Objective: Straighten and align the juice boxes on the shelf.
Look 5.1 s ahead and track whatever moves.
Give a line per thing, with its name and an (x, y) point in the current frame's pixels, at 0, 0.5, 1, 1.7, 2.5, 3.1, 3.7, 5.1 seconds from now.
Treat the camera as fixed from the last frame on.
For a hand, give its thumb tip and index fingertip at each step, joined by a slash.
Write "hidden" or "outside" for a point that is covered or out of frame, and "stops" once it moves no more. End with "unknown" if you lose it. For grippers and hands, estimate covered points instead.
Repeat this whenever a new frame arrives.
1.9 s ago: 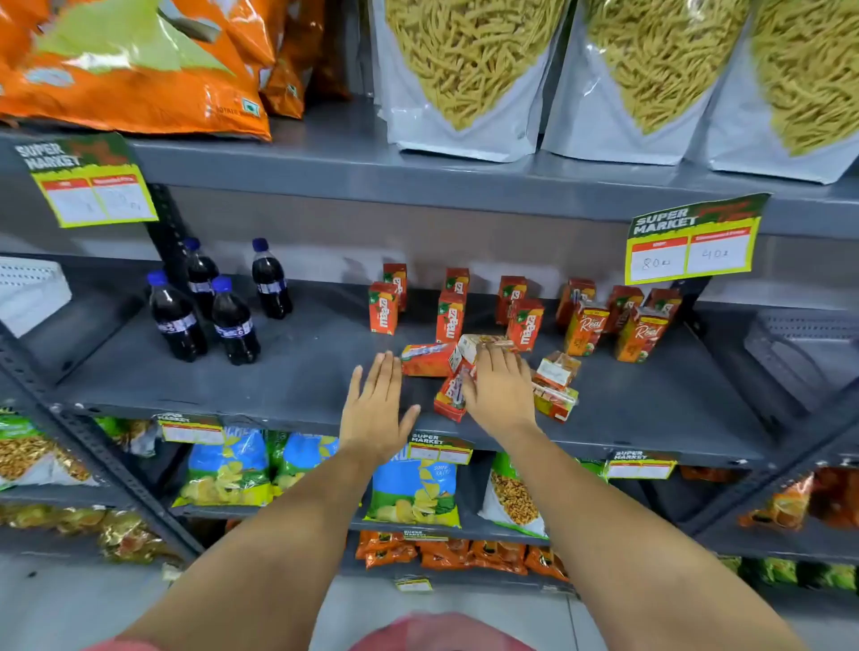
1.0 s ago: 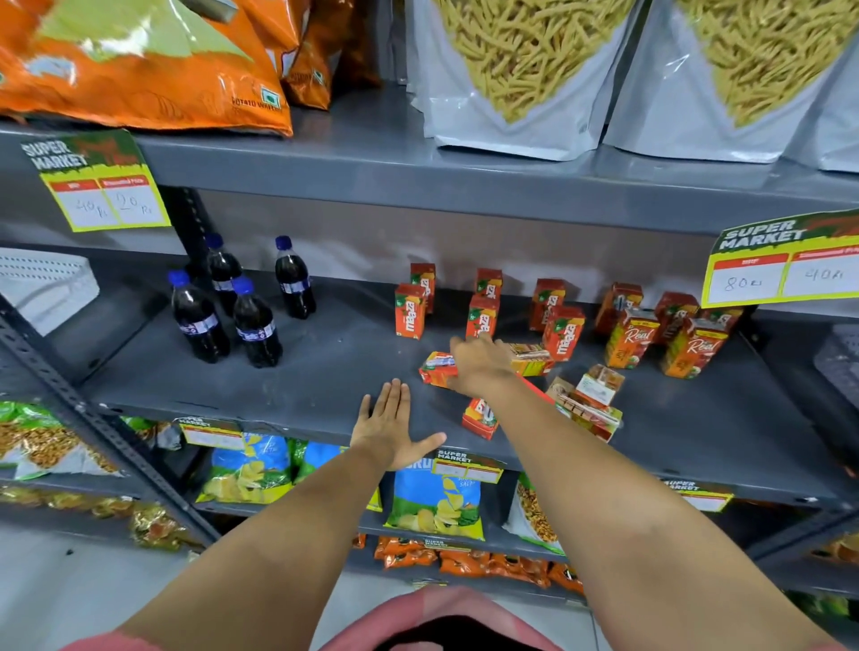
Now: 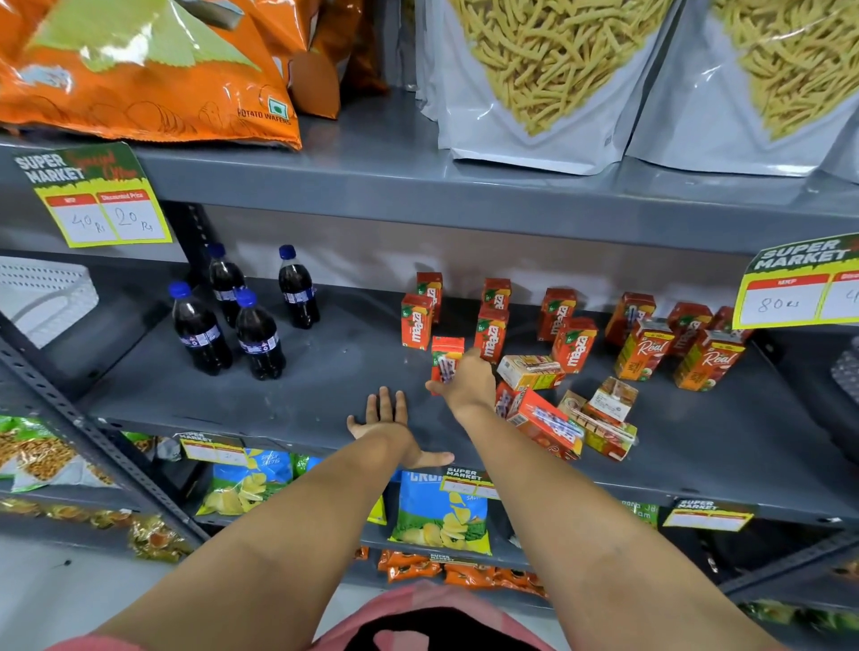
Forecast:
red Maaza juice box: (447, 361) (442, 372) (430, 367) (420, 369) stops
red Maaza juice box: (506, 400) (506, 400) (506, 400) (506, 400) (506, 400) (480, 417) (470, 376) (465, 367)
left hand: (451, 461)/(395, 394) (451, 463)/(394, 394) (450, 461)/(394, 394) (451, 461)/(396, 393) (470, 459)/(417, 399) (459, 457)/(422, 395) (451, 458)/(419, 400) (451, 460)/(420, 401)
right hand: (420, 382)/(463, 358) (419, 340)/(445, 346) (416, 350)/(428, 325) (424, 353)/(420, 330) (502, 412)/(475, 392) (474, 420)/(469, 387) (444, 358)/(476, 363) (471, 355)/(453, 332)

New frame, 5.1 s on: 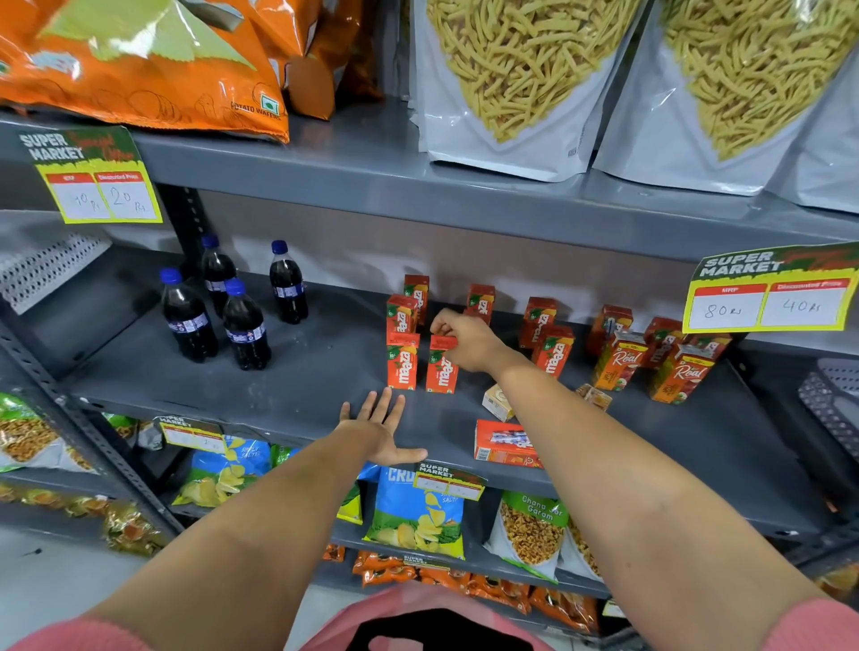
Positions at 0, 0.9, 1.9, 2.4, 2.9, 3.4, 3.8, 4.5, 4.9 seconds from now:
red Maaza juice box: (506, 444) (523, 457) (480, 388) (491, 392) (493, 385) (489, 381) (485, 375) stops
left hand: (424, 456)/(399, 398) (437, 455)/(425, 403) stops
right hand: (450, 355)/(434, 332) (531, 460)/(522, 427) (492, 370)/(470, 366) (501, 376)/(489, 375) (505, 371)/(483, 359) (499, 384)/(472, 347) (478, 374)/(494, 358) (488, 366)/(500, 358) (484, 371)/(492, 352)

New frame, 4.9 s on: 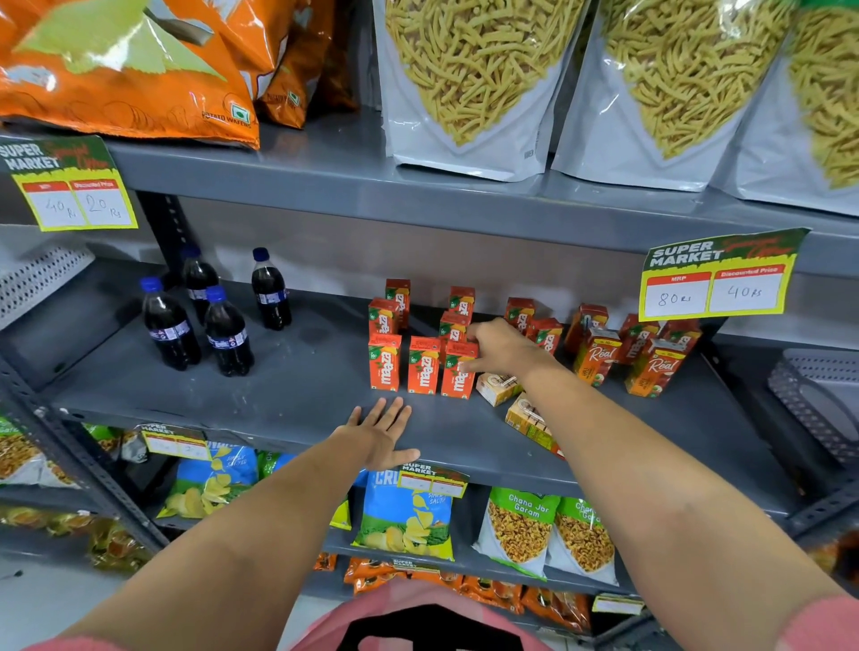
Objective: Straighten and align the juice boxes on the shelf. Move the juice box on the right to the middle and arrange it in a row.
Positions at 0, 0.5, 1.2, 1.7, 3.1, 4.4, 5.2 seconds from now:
orange Real juice box: hidden (563, 402) (564, 401) (582, 381) (601, 392) stops
orange Real juice box: (532, 424) (532, 424) (532, 424) (532, 424) (532, 424) (546, 428) (640, 422)
left hand: (415, 451)/(406, 405) (472, 468)/(470, 420) (515, 480)/(495, 419) (511, 482)/(491, 421) (512, 483)/(491, 420) (523, 485)/(490, 418) (567, 506)/(495, 418)
right hand: (463, 369)/(472, 351) (549, 388)/(558, 389) (593, 407)/(557, 370) (583, 401)/(585, 368) (619, 377)/(589, 358) (578, 452)/(579, 430) (667, 414)/(637, 393)

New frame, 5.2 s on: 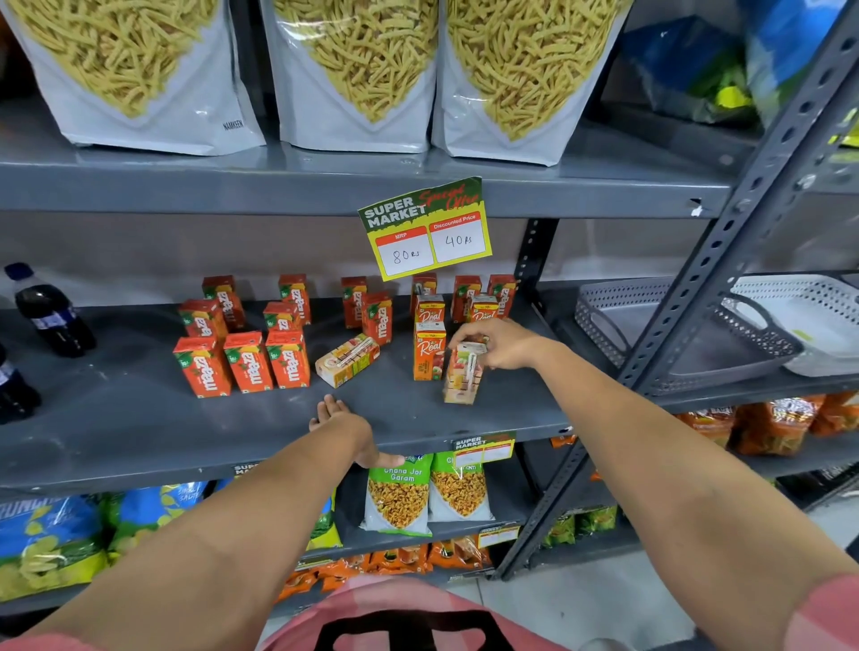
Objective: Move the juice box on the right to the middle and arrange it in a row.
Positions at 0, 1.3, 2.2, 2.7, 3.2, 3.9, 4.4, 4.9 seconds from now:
orange Real juice box: (464, 372) (469, 350) (459, 340) (429, 335) stops
orange Real juice box: (348, 360) (348, 360) (348, 360) (348, 360) (348, 382) (356, 391) (366, 377) (376, 362)
left hand: (403, 464)/(335, 399) (398, 466)/(335, 399) (388, 454)/(333, 399) (356, 422)/(338, 392) (346, 430)/(315, 393) stops
right hand: (477, 360)/(451, 347) (463, 341)/(486, 338) (442, 353)/(467, 383) (363, 391)/(364, 352) (353, 364)/(354, 367) (343, 372)/(371, 342) (348, 358)/(373, 330) (352, 330)/(376, 318)

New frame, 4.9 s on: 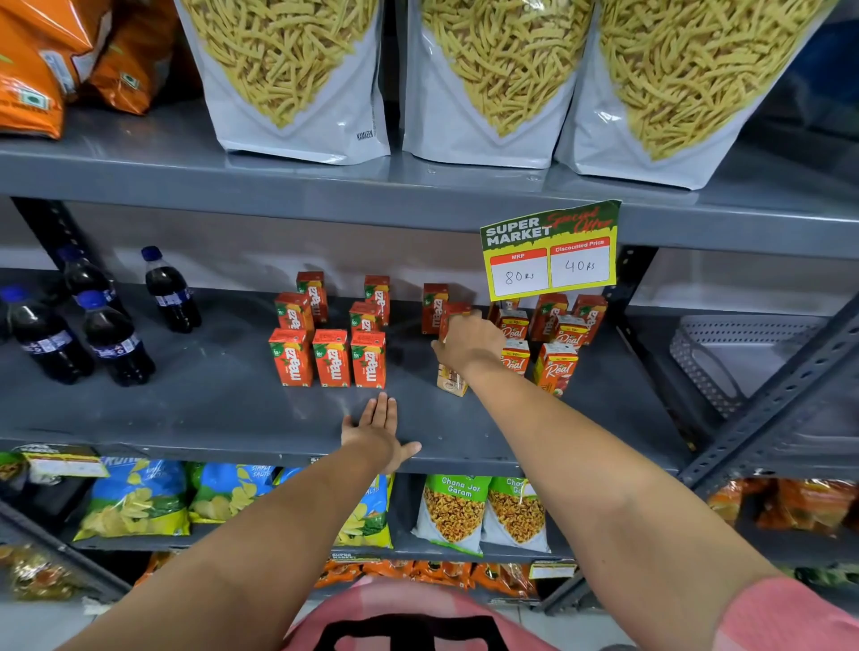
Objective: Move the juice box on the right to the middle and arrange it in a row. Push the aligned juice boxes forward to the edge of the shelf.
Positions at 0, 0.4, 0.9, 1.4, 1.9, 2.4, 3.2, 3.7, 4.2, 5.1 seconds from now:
orange Real juice box: (514, 357) (514, 357) (514, 357) (514, 357) (514, 357) (514, 357) (520, 370) (520, 371) (535, 404) (533, 436)
orange Real juice box: (556, 369) (556, 369) (556, 369) (556, 369) (556, 369) (589, 377) (576, 373) (571, 373) (591, 409) (586, 450)
orange Real juice box: (452, 373) (455, 373) (463, 366) (465, 366) (465, 366) (467, 363) (477, 366) (478, 367) (489, 398) (488, 426)
left hand: (415, 444)/(387, 399) (415, 444)/(387, 399) (415, 444)/(387, 399) (414, 440)/(391, 397) (431, 424)/(414, 386) (467, 385)/(429, 351) (474, 380)/(459, 358) (474, 383)/(461, 363) (478, 414)/(472, 402) (484, 442)/(468, 414)
right hand: (434, 339)/(458, 329) (441, 351)/(446, 339) (474, 345)/(453, 330) (486, 348)/(449, 326) (549, 349)/(517, 310) (555, 385)/(565, 353) (542, 378)/(547, 356) (542, 378)/(544, 354) (562, 406)/(562, 379) (569, 441)/(573, 417)

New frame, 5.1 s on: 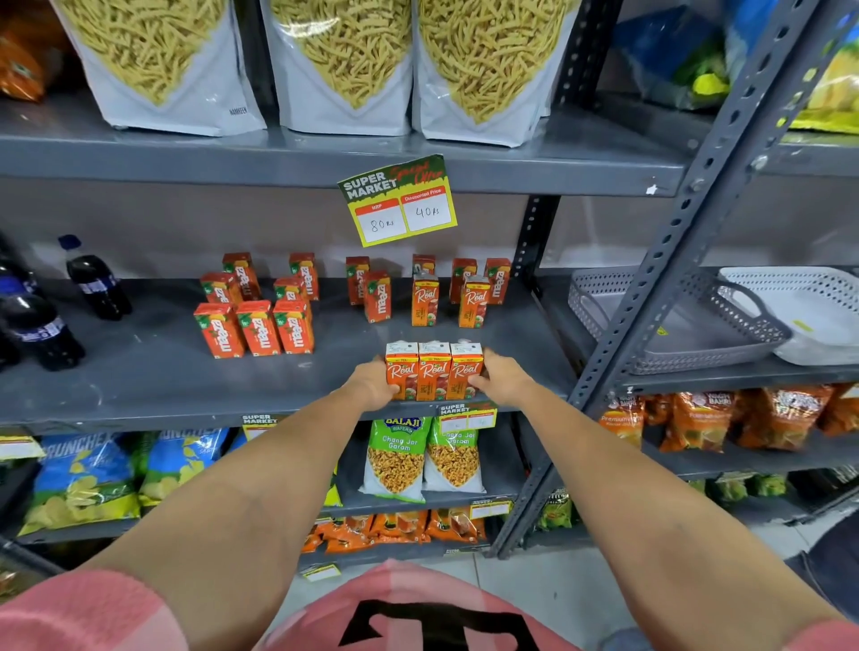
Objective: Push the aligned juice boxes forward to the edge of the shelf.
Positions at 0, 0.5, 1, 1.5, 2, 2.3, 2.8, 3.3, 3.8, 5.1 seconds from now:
red Maaza juice box: (220, 330) (220, 330) (220, 330) (220, 330) (220, 330) (220, 330) (220, 330) (220, 328) (229, 329) (238, 370)
red Maaza juice box: (259, 328) (259, 328) (259, 328) (259, 328) (259, 328) (259, 328) (259, 328) (259, 328) (259, 327) (269, 368)
red Maaza juice box: (294, 326) (294, 326) (294, 326) (294, 326) (294, 326) (294, 326) (294, 326) (292, 326) (289, 327) (302, 366)
left hand: (398, 385)/(386, 365) (412, 398)/(390, 380) (423, 392)/(388, 379) (419, 394)/(387, 380) (343, 390)/(343, 368) (271, 368)/(275, 344) (239, 350)/(238, 320) (243, 345)/(211, 335) (236, 353)/(226, 333) (217, 393)/(217, 378)
right hand: (469, 376)/(475, 358) (450, 396)/(473, 369) (440, 391)/(473, 374) (441, 398)/(471, 376) (492, 340)/(488, 324) (391, 306)/(386, 294) (318, 338)/(331, 312) (289, 341)/(316, 324) (290, 336)/(302, 329) (304, 379)/(318, 364)

